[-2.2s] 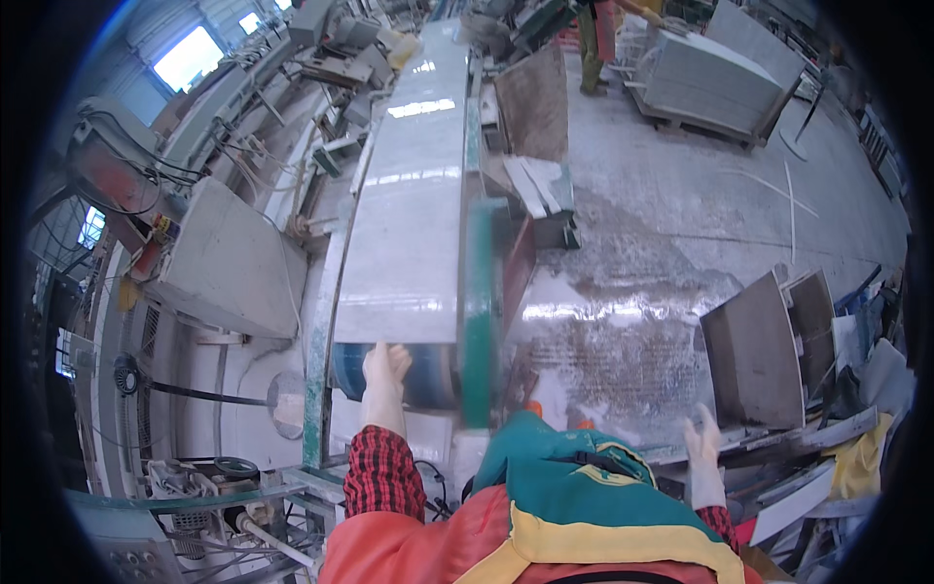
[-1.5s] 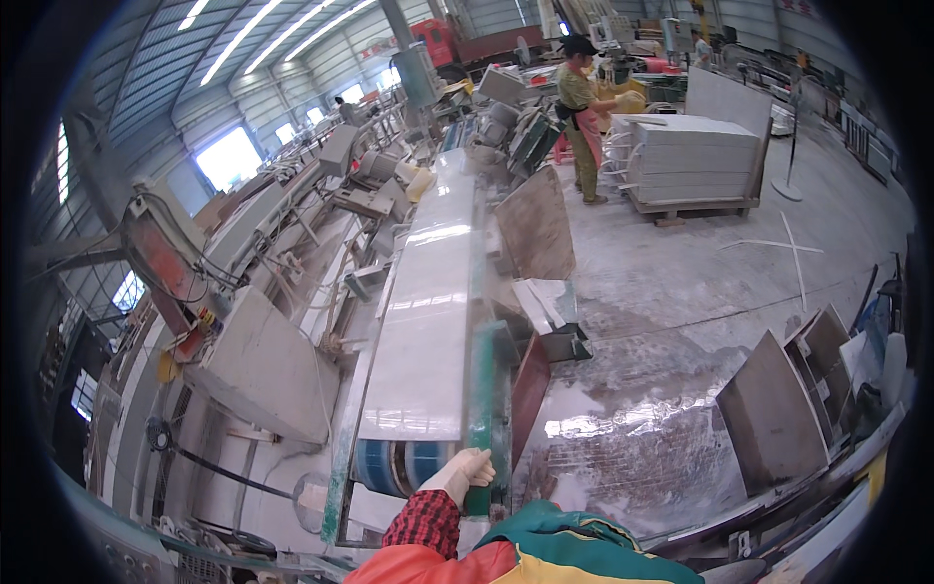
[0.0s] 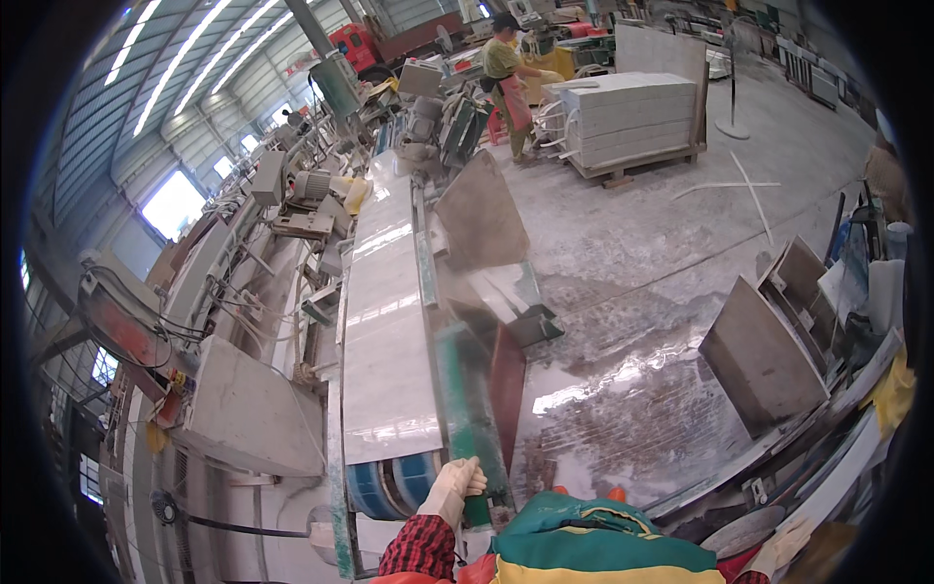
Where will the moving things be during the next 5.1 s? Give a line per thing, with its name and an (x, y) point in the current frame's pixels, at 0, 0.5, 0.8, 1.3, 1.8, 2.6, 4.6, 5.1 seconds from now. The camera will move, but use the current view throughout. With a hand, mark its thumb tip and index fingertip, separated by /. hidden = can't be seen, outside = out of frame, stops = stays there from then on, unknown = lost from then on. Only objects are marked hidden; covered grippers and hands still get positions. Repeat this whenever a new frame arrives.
white rectangular stone tile: (832, 489) (832, 489) (845, 481) (592, 430) (416, 465) (392, 472) (394, 452) (394, 452)
left hand: (476, 459)/(480, 472) (478, 459)/(483, 472) (481, 457)/(486, 470) (518, 440)/(531, 438) (412, 466)/(412, 453) (391, 484)/(386, 476) (482, 464)/(476, 482) (485, 463)/(481, 482)
right hand: (793, 524)/(809, 518) (796, 510)/(815, 509) (809, 496)/(799, 494) (635, 481)/(645, 432) (516, 472)/(504, 436) (606, 464)/(607, 441) (746, 451)/(763, 437) unknown

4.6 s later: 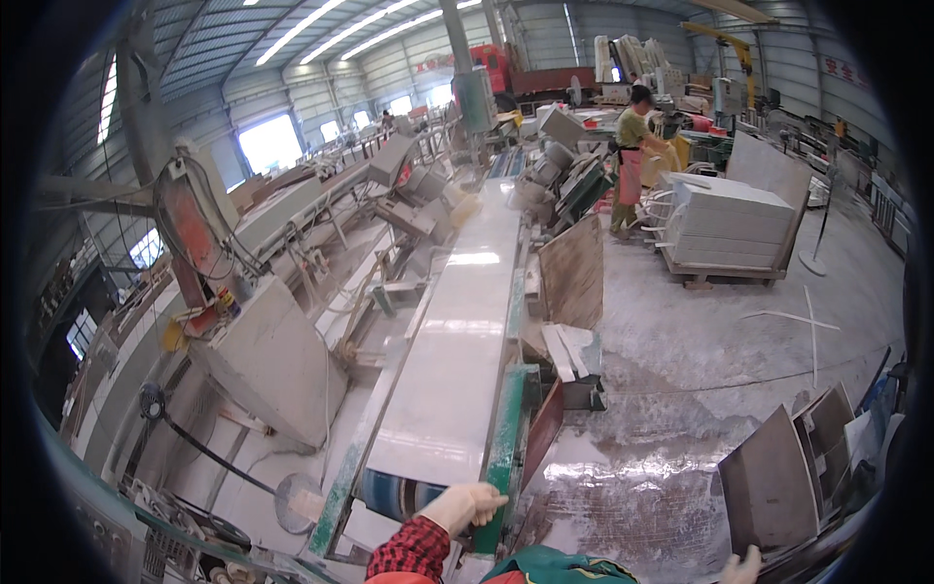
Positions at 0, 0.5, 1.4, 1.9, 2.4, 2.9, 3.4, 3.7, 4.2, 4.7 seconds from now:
left hand: (502, 498)/(488, 513) (507, 498)/(494, 514) (503, 499)/(491, 517) (504, 499)/(493, 517) (499, 501)/(488, 517) (500, 498)/(486, 516) (502, 499)/(488, 512) (503, 500)/(489, 516) (499, 496)/(489, 510) (548, 494)/(552, 504)

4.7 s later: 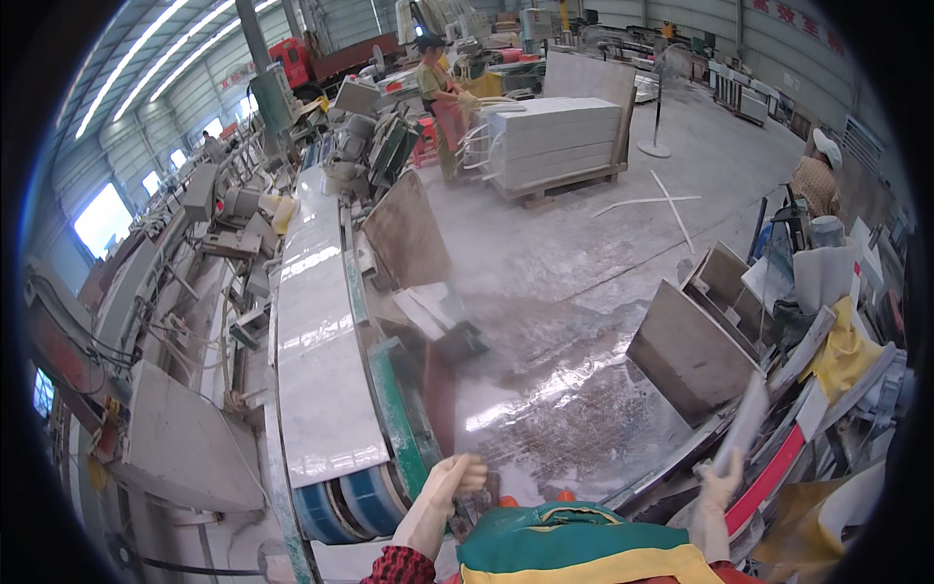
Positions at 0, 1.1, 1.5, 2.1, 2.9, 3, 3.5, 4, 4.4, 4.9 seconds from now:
white rectangular stone tile: (744, 423) (344, 494) (344, 487) (343, 483) stops
left hand: (467, 455)/(478, 462) (349, 505)/(348, 498) (346, 500)/(348, 495) (343, 495)/(358, 500) (409, 473)/(413, 490) (426, 473)/(429, 490) stops
right hand: (704, 472)/(735, 448) (582, 450)/(580, 426) (584, 452)/(582, 430) (570, 461)/(567, 442) (701, 431)/(715, 416) (730, 431)/(746, 418) (770, 458)/(787, 455) (763, 470)/(781, 464) (756, 478)/(777, 468) (753, 480)/(775, 474)

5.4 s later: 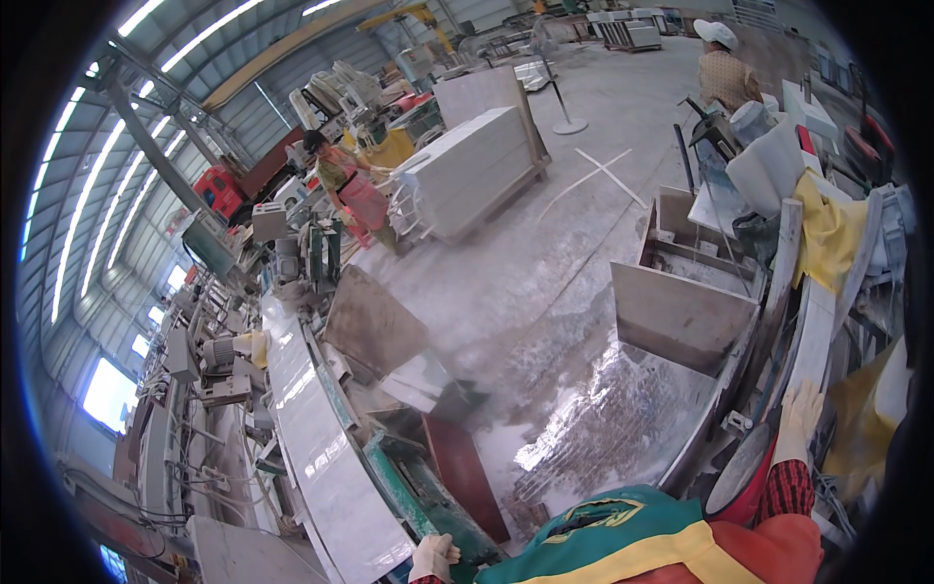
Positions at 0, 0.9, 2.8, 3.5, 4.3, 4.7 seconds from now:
white rectangular stone tile: (807, 362) (807, 362) (807, 362) (797, 405) (517, 456) (386, 551)
left hand: (447, 535)/(453, 543) (470, 497)/(476, 511) (459, 512)/(463, 522) (470, 499)/(475, 503) (507, 473)/(516, 460) (421, 554)/(424, 543)
right hand: (794, 392)/(808, 381) (787, 379)/(805, 368) (774, 418)/(804, 402) (764, 437)/(802, 422) (594, 492)/(583, 437) (477, 542)/(432, 535)

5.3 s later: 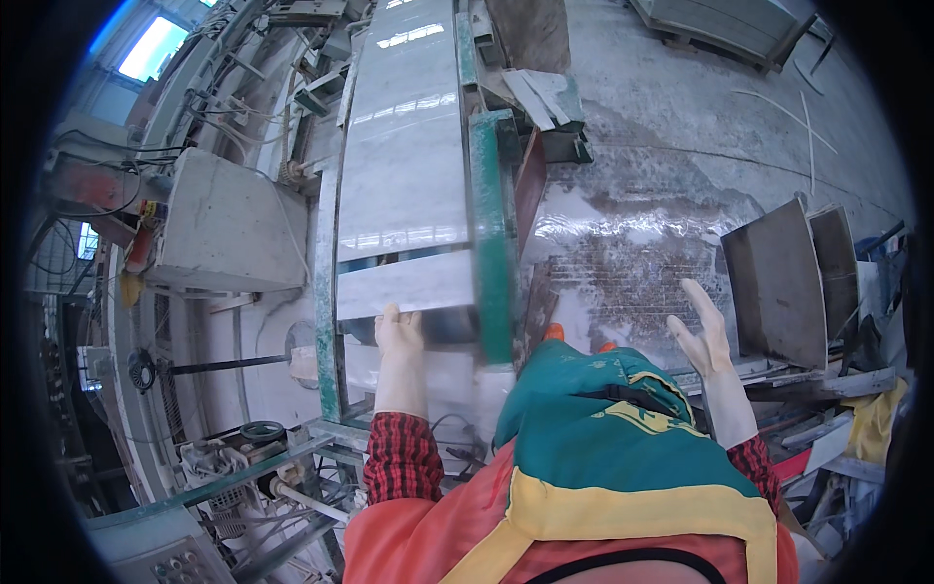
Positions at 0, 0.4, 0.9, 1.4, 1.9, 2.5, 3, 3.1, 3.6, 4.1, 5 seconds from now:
white rectangular stone tile: (406, 285) (402, 272) (401, 273) (411, 257) hidden hidden hidden hidden hidden hidden hidden
left hand: (391, 304)/(386, 298) (389, 291)/(383, 287) (388, 286)/(389, 282) (409, 295)/(407, 285) (400, 235)/(403, 235) (516, 263)/(513, 272) (530, 277)/(529, 275) (536, 279)/(534, 276) (549, 273)/(544, 271) (555, 274)/(558, 263) (544, 260)/(541, 267)
right hand: (675, 322)/(686, 282) (688, 335)/(701, 304) (688, 340)/(701, 312) (709, 383)/(725, 366) (788, 452)/(775, 452) (780, 455)/(787, 461) (779, 454)/(786, 461) (777, 452)/(782, 458) (768, 446)/(765, 457) (764, 449)/(762, 460) (800, 464)/(807, 462)

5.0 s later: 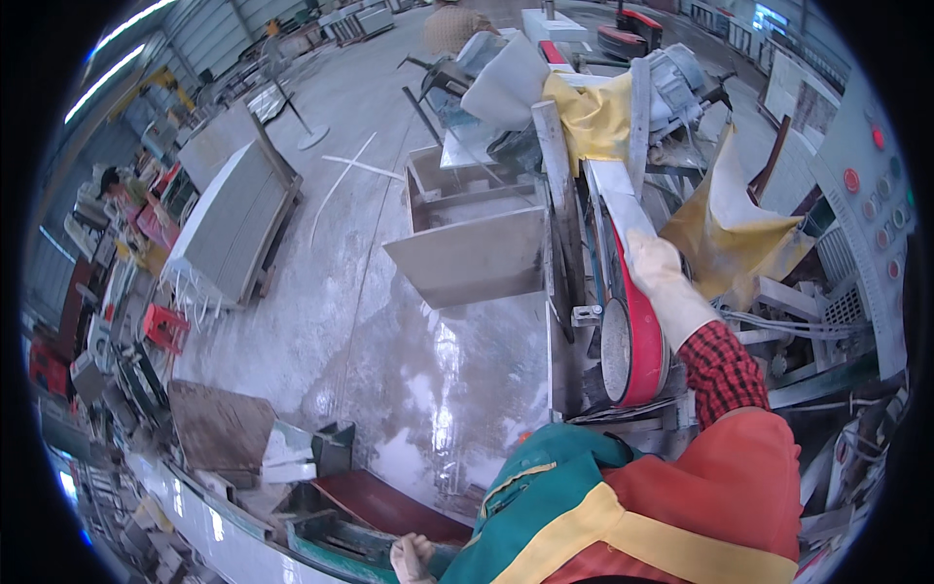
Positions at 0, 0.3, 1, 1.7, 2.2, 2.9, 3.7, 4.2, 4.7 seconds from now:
white rectangular stone tile: (632, 229) (613, 201) outside outside outside outside outside hidden hidden
left hand: (409, 533)/(415, 536) (393, 504)/(404, 505) outside outside outside outside outside (381, 562)/(362, 565) (389, 578)/(372, 580)
right hand: (636, 250)/(635, 236) (612, 182)/(615, 177) (411, 570)/outside (452, 465)/(432, 462) (449, 474)/(431, 470) (463, 474)/(447, 470) (547, 281)/(540, 262) (615, 269)/(620, 258) (626, 247)/(628, 238)

